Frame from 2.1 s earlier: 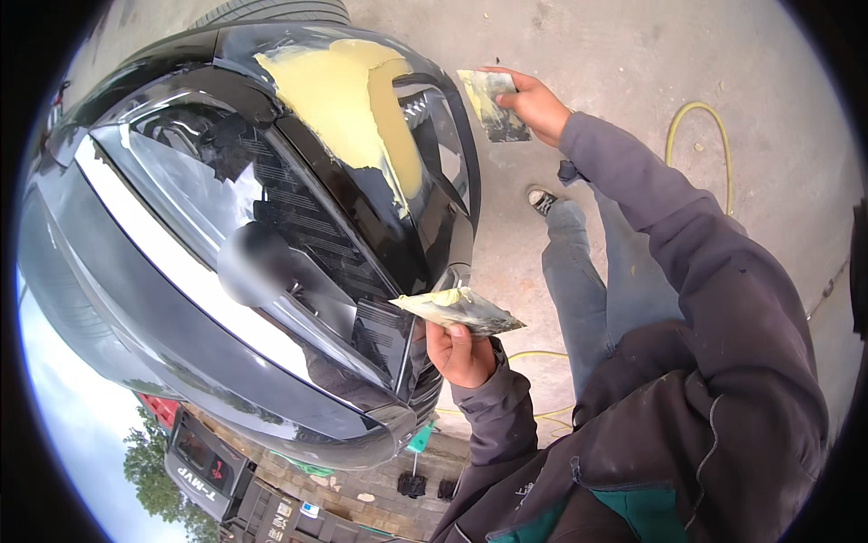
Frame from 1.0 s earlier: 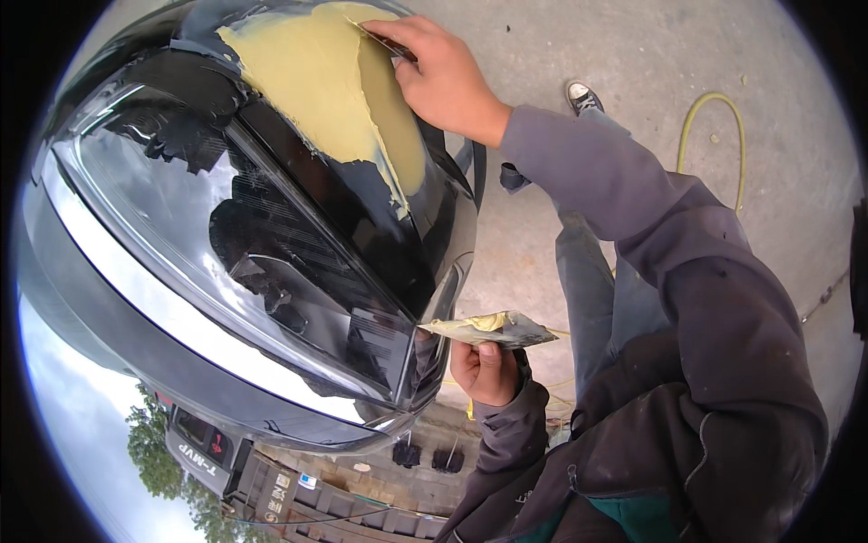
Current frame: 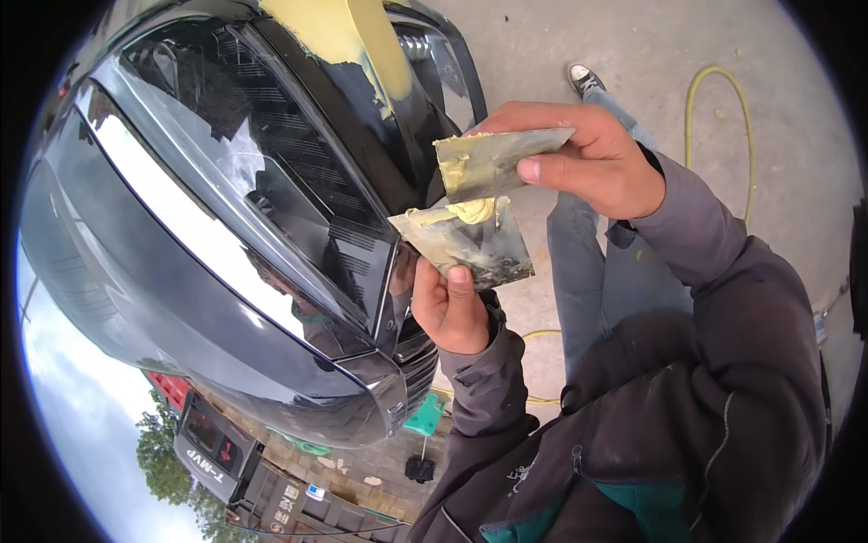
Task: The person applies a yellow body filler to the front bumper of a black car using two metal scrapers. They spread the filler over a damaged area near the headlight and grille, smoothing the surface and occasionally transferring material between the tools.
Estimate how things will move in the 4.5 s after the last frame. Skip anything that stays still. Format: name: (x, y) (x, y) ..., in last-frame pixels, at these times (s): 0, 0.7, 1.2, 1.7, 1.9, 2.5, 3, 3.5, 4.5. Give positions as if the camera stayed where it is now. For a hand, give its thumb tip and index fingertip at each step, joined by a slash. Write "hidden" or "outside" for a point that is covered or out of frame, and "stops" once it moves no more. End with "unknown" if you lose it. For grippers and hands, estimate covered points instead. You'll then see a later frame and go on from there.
metal scraper: (491, 162) (749, 356) hidden outside outside (513, 532) (554, 500) (669, 483) hidden
metal scraper: (468, 242) (637, 450) hidden (613, 522) (598, 530) (552, 521) (537, 503) (649, 479) hidden
left hand: (458, 275)/(437, 236) (634, 471)/(638, 432) (781, 504)/(748, 534) (624, 523)/(606, 518) (593, 535)/(586, 527) (554, 526)/(546, 516) (540, 507)/(530, 499) (646, 482)/(645, 478) unknown
right hand: (525, 172)/(473, 149) (756, 360)/(718, 318) unknown

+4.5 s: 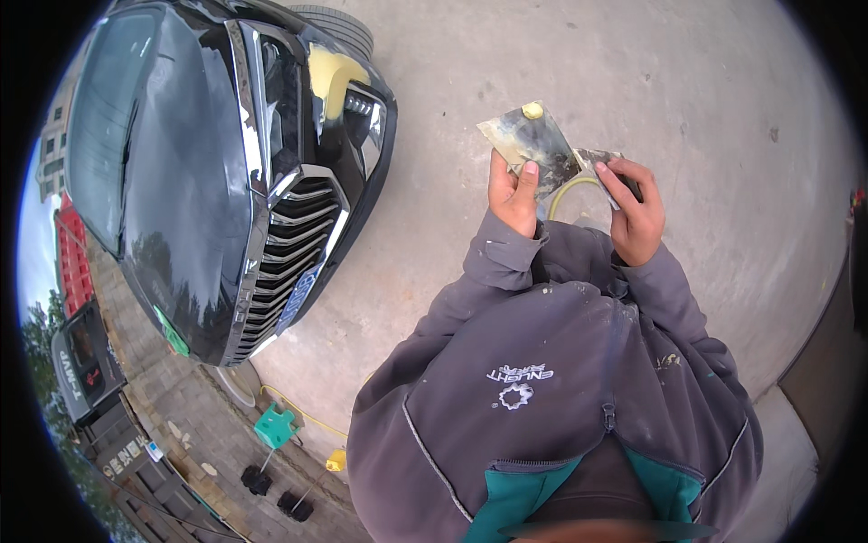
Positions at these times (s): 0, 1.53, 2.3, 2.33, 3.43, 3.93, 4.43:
metal scraper: (605, 174) hidden outside outside (345, 38) (348, 46) (312, 9)
metal scraper: (532, 147) outside outside outside (539, 63) (484, 53) (428, 61)
left hand: (535, 164)/(519, 131) outside outside outside (540, 59)/(532, 79) (477, 53)/(477, 75) (422, 61)/(417, 83)

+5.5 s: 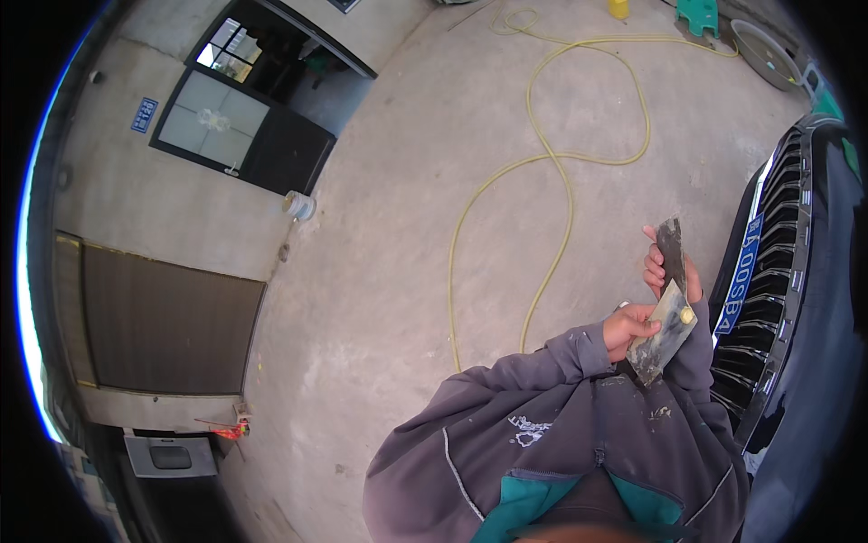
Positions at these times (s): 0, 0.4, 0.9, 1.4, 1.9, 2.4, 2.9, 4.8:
metal scraper: (671, 251) (707, 178) (711, 92) (723, 42) (727, 19) (744, 28) (764, 15) (670, 1)
metal scraper: (662, 333) (643, 163) (645, 41) (667, 10) outside outside hidden outside
left hand: (656, 322)/(674, 318) (640, 154)/(648, 153) (641, 35)/(647, 38) (661, 3)/(666, 8) outside outside unknown
right hand: (674, 250)/(649, 233) (721, 176)/(711, 166) (721, 90)/(715, 88) (729, 41)/(724, 41) (732, 18)/(732, 21) (747, 26)/(751, 34) (766, 14)/(769, 21) outside/(669, 3)

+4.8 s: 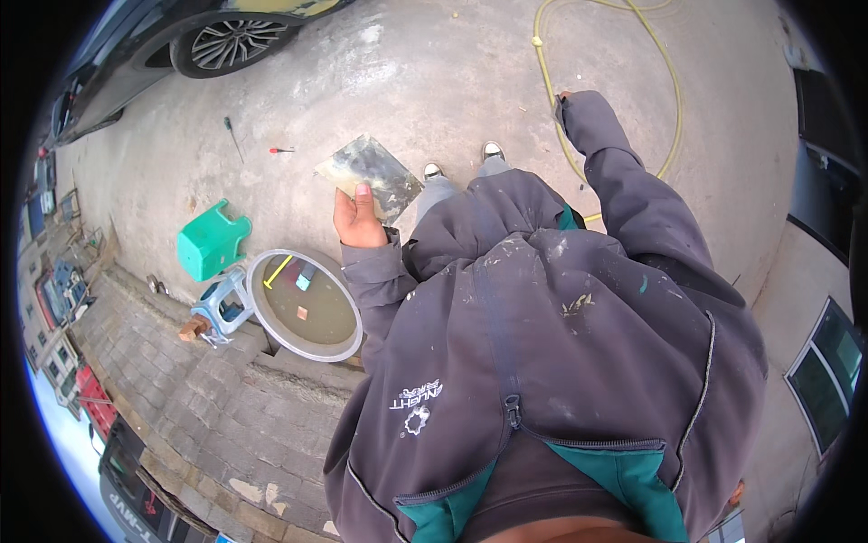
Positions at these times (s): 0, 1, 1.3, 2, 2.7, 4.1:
metal scraper: (559, 111) (529, 147) (524, 125) (597, 129) (645, 222) (600, 39)
metal scraper: (370, 176) (444, 169) (464, 181) (516, 136) (495, 117) (488, 113)
left hand: (364, 178)/(359, 158) (456, 156)/(454, 173) (489, 161)/(503, 176) (496, 109)/(505, 119) (486, 107)/(495, 104) (480, 116)/(475, 81)
right hand: (561, 109)/(563, 105) (545, 128)/(534, 100) (546, 112)/(544, 94) (605, 151)/(598, 120) (650, 220)/(650, 212) (617, 51)/(612, 17)

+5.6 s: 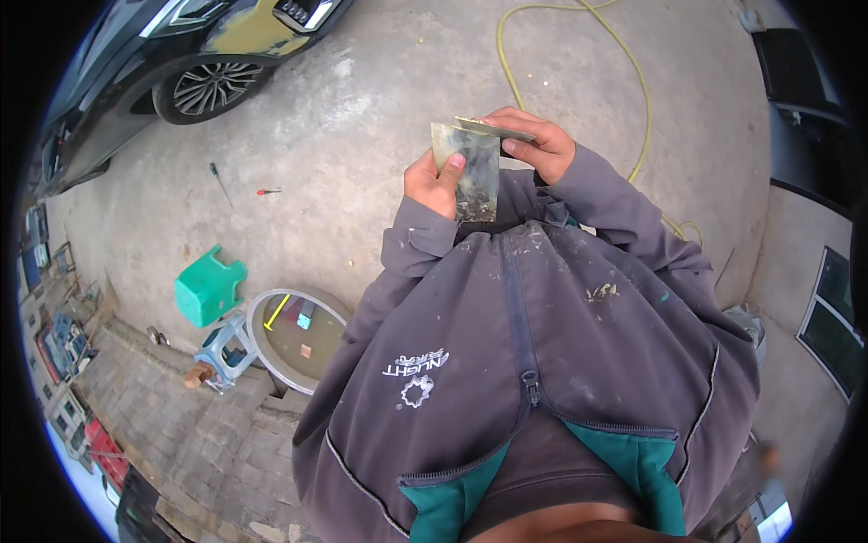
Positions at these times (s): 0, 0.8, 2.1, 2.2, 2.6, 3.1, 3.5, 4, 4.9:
metal scraper: (494, 130) (510, 126) (490, 117) (491, 119) (501, 111) (507, 124) (515, 134) (523, 90) (573, 193)
metal scraper: (468, 171) (454, 147) (470, 153) (468, 152) (466, 159) (448, 141) (468, 156) (477, 141) (536, 190)
left hand: (460, 151)/(465, 143) (452, 135)/(462, 131) (461, 137)/(463, 133) (460, 137)/(461, 132) (457, 140)/(461, 133) (447, 126)/(453, 117) (456, 134)/(459, 128) (471, 123)/(475, 109) (535, 162)/(548, 162)
right hand: (509, 141)/(482, 116) (525, 130)/(504, 104) (517, 136)/(478, 109) (518, 137)/(480, 112) (520, 132)/(488, 100) (524, 138)/(494, 111) (524, 142)/(492, 114) (541, 109)/(519, 73) (563, 146)/(519, 141)

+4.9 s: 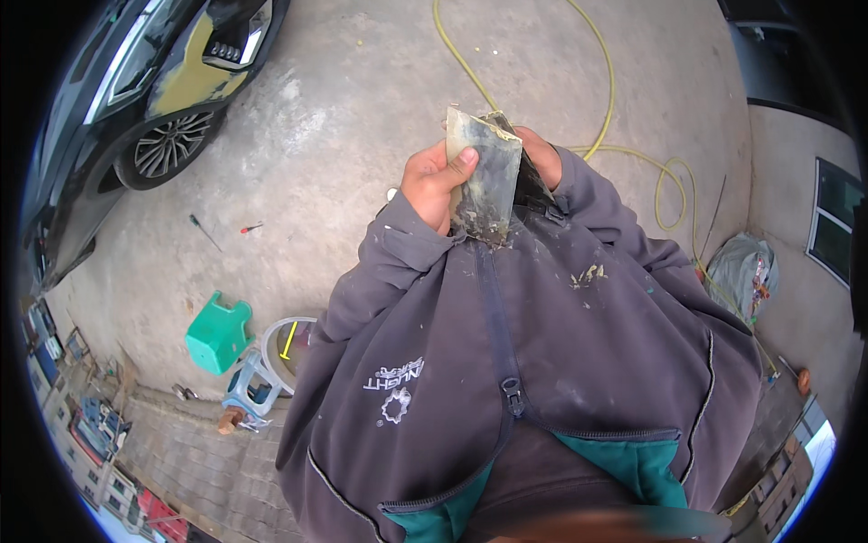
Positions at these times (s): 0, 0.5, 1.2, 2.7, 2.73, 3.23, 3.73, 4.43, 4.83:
metal scraper: (526, 166) (492, 98) (474, 86) (522, 161) (519, 164) (517, 168) (476, 111) (489, 103) (478, 93)
metal scraper: (483, 174) (507, 196) (479, 159) (473, 170) (464, 165) (444, 160) (438, 151) (398, 113) (430, 125)
left hand: (472, 146)/(490, 140) (503, 174)/(515, 175) (468, 131)/(488, 128) (453, 136)/(478, 135) (442, 130)/(467, 129) (426, 132)/(446, 124) (427, 132)/(433, 123) (390, 112)/(382, 94) (441, 133)/(430, 116)
right hand: (502, 119)/(457, 126) (499, 71)/(452, 78) (491, 75)/(451, 84) (506, 129)/(464, 123) (506, 133)/(464, 127) (505, 130)/(465, 125) (489, 123)/(464, 112) (495, 91)/(481, 73) (484, 82)/(479, 65)

